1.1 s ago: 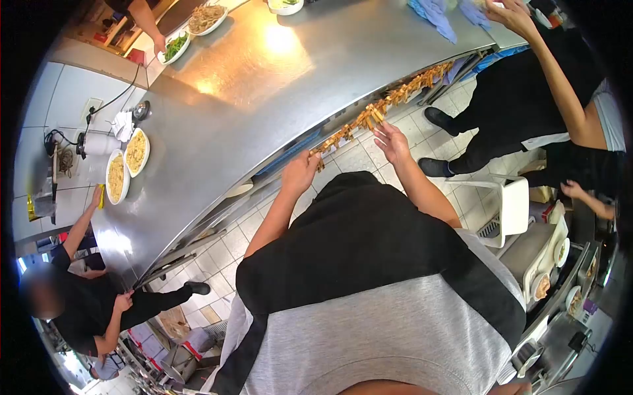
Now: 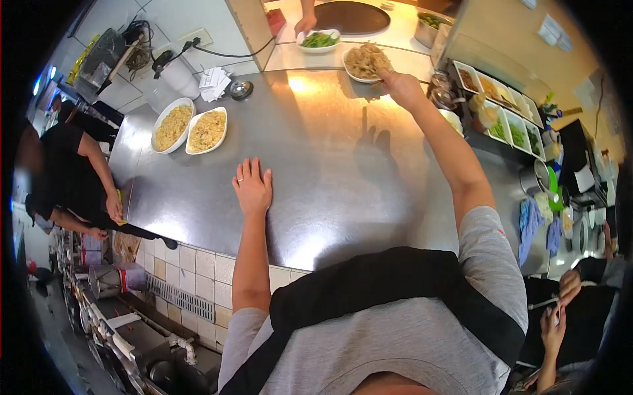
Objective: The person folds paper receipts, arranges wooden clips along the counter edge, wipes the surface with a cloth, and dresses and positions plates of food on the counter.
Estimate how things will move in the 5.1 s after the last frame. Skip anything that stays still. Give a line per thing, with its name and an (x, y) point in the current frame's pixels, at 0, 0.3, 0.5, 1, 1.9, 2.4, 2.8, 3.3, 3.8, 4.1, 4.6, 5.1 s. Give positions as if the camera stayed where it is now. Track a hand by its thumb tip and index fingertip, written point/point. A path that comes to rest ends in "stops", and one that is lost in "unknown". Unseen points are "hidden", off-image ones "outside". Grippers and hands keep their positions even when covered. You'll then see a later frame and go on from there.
left hand: (268, 171)/(255, 160) (268, 171)/(254, 159) (269, 171)/(255, 159) (265, 170)/(254, 159) (261, 173)/(248, 164) (262, 175)/(248, 165) (271, 177)/(258, 163) (277, 183)/(267, 166) (280, 179)/(269, 163) (317, 168)/(301, 152) (332, 162)/(316, 147) (332, 163)/(317, 146)
right hand: (384, 86)/(385, 79) (381, 84)/(380, 79) (384, 80)/(383, 75) (371, 167)/(370, 160) (521, 216)/(530, 211) (510, 209)/(525, 202) (461, 238)/(471, 230) (461, 239)/(468, 233) (470, 234)/(475, 228) (515, 132)/(519, 122) (516, 14)/(521, 3) (511, 8)/outside

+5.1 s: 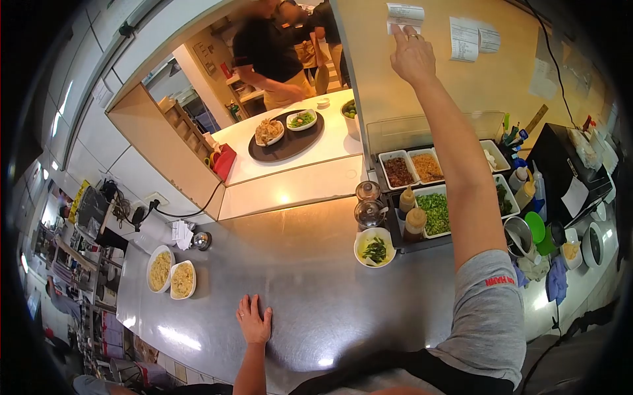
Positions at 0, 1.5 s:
right hand: (400, 51)/(395, 26) (335, 382)/(330, 373)

